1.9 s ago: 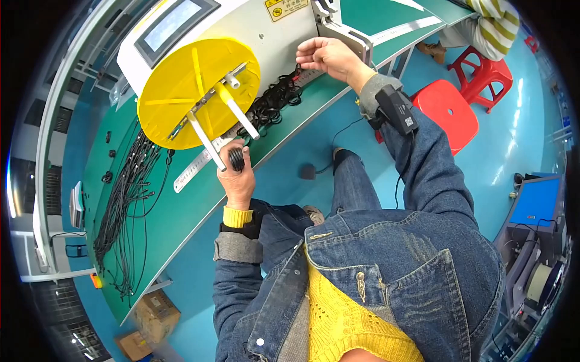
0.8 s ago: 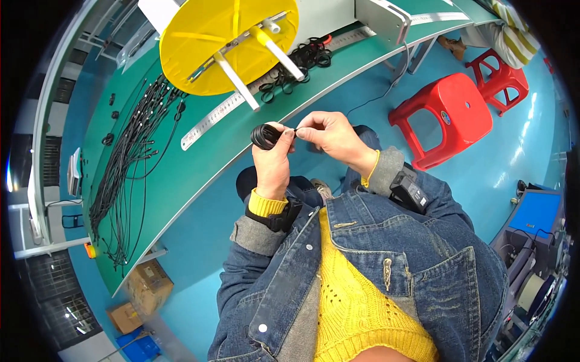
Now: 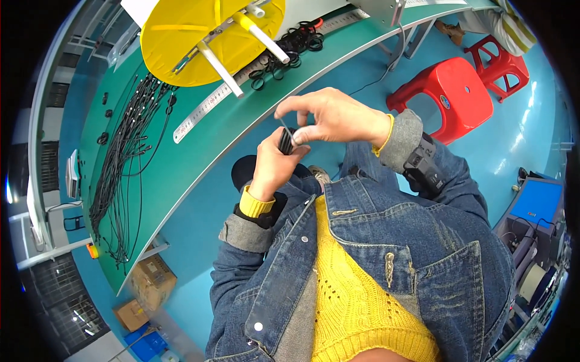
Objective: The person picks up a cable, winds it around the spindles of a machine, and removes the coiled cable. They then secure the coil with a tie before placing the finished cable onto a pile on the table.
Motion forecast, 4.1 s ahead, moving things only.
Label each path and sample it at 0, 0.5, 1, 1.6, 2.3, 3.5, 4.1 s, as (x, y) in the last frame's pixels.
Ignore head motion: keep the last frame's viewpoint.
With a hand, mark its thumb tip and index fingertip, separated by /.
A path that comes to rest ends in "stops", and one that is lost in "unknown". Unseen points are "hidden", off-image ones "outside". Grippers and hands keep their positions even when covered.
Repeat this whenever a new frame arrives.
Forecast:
black cable: (286, 141) (295, 149) (284, 163) (107, 131) stops
black cable: hidden hidden hidden hidden (122, 206) (210, 164) (209, 52)
left hand: (306, 147)/(298, 141) (304, 160)/(297, 138) (283, 180)/(280, 181) (135, 151)/(125, 148) (118, 173)/(117, 175) (206, 101)/(214, 90) (199, 73)/(201, 65)
right hand: (299, 135)/(282, 112) (298, 133)/(296, 128) (275, 173)/(283, 163) (320, 161)/(325, 158) (322, 159)/(326, 158) (308, 59)/(302, 37) (288, 40)/(299, 44)

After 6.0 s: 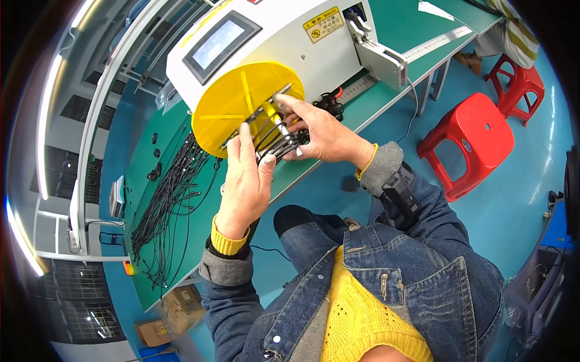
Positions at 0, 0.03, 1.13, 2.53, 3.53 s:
black cable: (279, 145) (279, 146) (317, 193) (324, 225) (287, 204)
left hand: (271, 156)/(247, 128) (271, 155)/(248, 128) (318, 213)/(308, 201) (338, 236)/(339, 238) (301, 203)/(303, 204)
right hand: (285, 155)/(278, 104) (286, 157)/(276, 107) (315, 195)/(319, 182) (328, 222)/(323, 216) (324, 221)/(316, 222)

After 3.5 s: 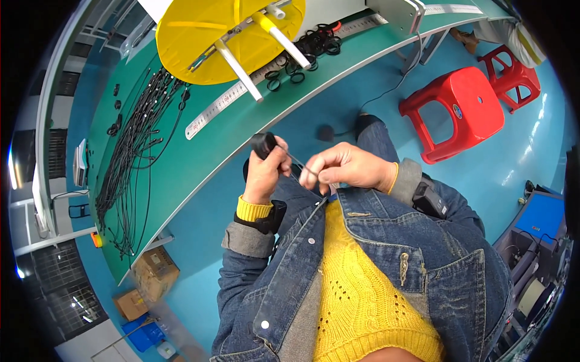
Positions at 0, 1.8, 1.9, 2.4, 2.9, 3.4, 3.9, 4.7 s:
black cable: (264, 145) (121, 88) stops
black cable: hidden hidden (138, 148) (122, 190) (274, 198) (241, 68) (231, 37) (251, 60)
left hand: (282, 143)/(284, 144) (131, 129)/(126, 129) (142, 135)/(134, 140) (131, 173)/(132, 172) (257, 200)/(261, 199) (232, 79)/(234, 78) (219, 54)/(220, 53) (227, 94)/(223, 78)
right hand: (315, 163)/(304, 164) (253, 145)/(264, 138) (255, 146)/(265, 140) (250, 146)/(249, 138) (313, 165)/(306, 151) (319, 56)/(318, 39) (289, 41)/(306, 46) (336, 104)/(354, 110)

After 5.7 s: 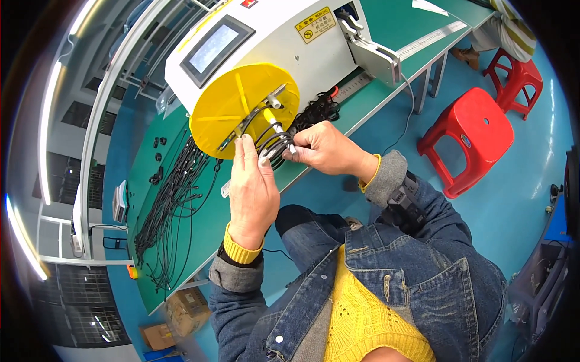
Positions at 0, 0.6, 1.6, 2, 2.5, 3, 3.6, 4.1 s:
black cable: (275, 145) (272, 143) (279, 139) (307, 187) (315, 225) (319, 224) (307, 219) (262, 177)
left hand: (264, 159)/(247, 136) (265, 160)/(249, 136) (276, 150)/(261, 150) (308, 199)/(289, 192) (329, 225)/(330, 231) (330, 226)/(333, 232) (321, 229)/(321, 231) (277, 172)/(279, 173)
right hand: (285, 157)/(301, 154) (288, 155)/(273, 97) (279, 143)/(291, 125) (308, 179)/(319, 167) (319, 215)/(319, 205) (319, 219)/(317, 213) (314, 220)/(310, 212) (284, 157)/(285, 154)

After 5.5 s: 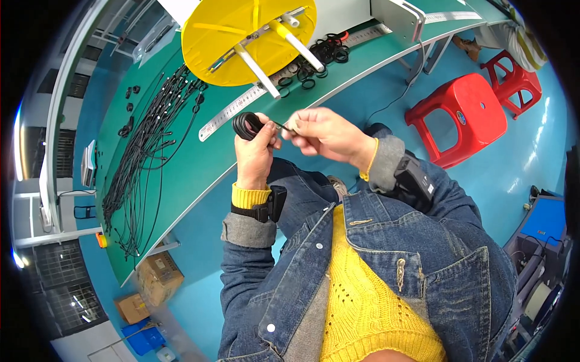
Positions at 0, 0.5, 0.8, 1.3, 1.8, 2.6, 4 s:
black cable: (247, 126) (294, 151) (306, 157) (289, 163) (298, 167) (130, 98) (134, 80)
black elastic tie: (283, 128) (302, 138) (309, 168) (287, 156) hidden hidden hidden
left hand: (275, 125)/(273, 124) (310, 154)/(304, 153) (315, 163)/(309, 149) (274, 152)/(306, 141) (327, 182)/(322, 165) (145, 107)/(147, 109) (304, 167)/(308, 177)
right hand: (293, 128)/(287, 137) (311, 147)/(299, 132) (307, 163)/(294, 142) (320, 127)/(317, 127) (289, 157)/(297, 149) (316, 172)/(327, 171) (358, 118)/(363, 88)

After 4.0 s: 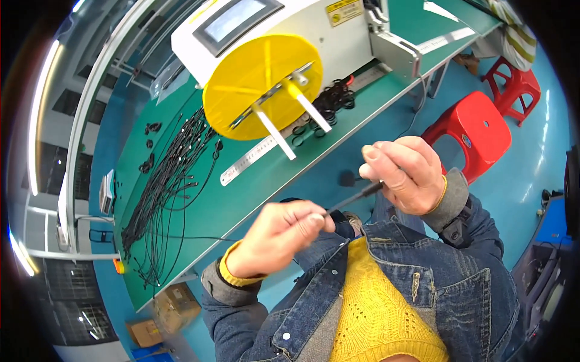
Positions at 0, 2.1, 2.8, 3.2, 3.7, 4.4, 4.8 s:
black cable: (333, 209) (293, 113) (297, 114) (300, 114) (335, 192) (333, 220) (296, 214)
left hand: (322, 217)/(325, 225) (285, 127)/(275, 101) (286, 127)/(257, 98) (303, 126)/(287, 116) (334, 195)/(324, 183) (350, 232)/(345, 231) (314, 214)/(314, 215)
right hand: (366, 171)/(368, 151) (333, 141)/(343, 143) (309, 113)/(300, 71) (302, 122)/(305, 94) (337, 179)/(340, 168) (331, 221)/(330, 210) (305, 188)/(305, 179)

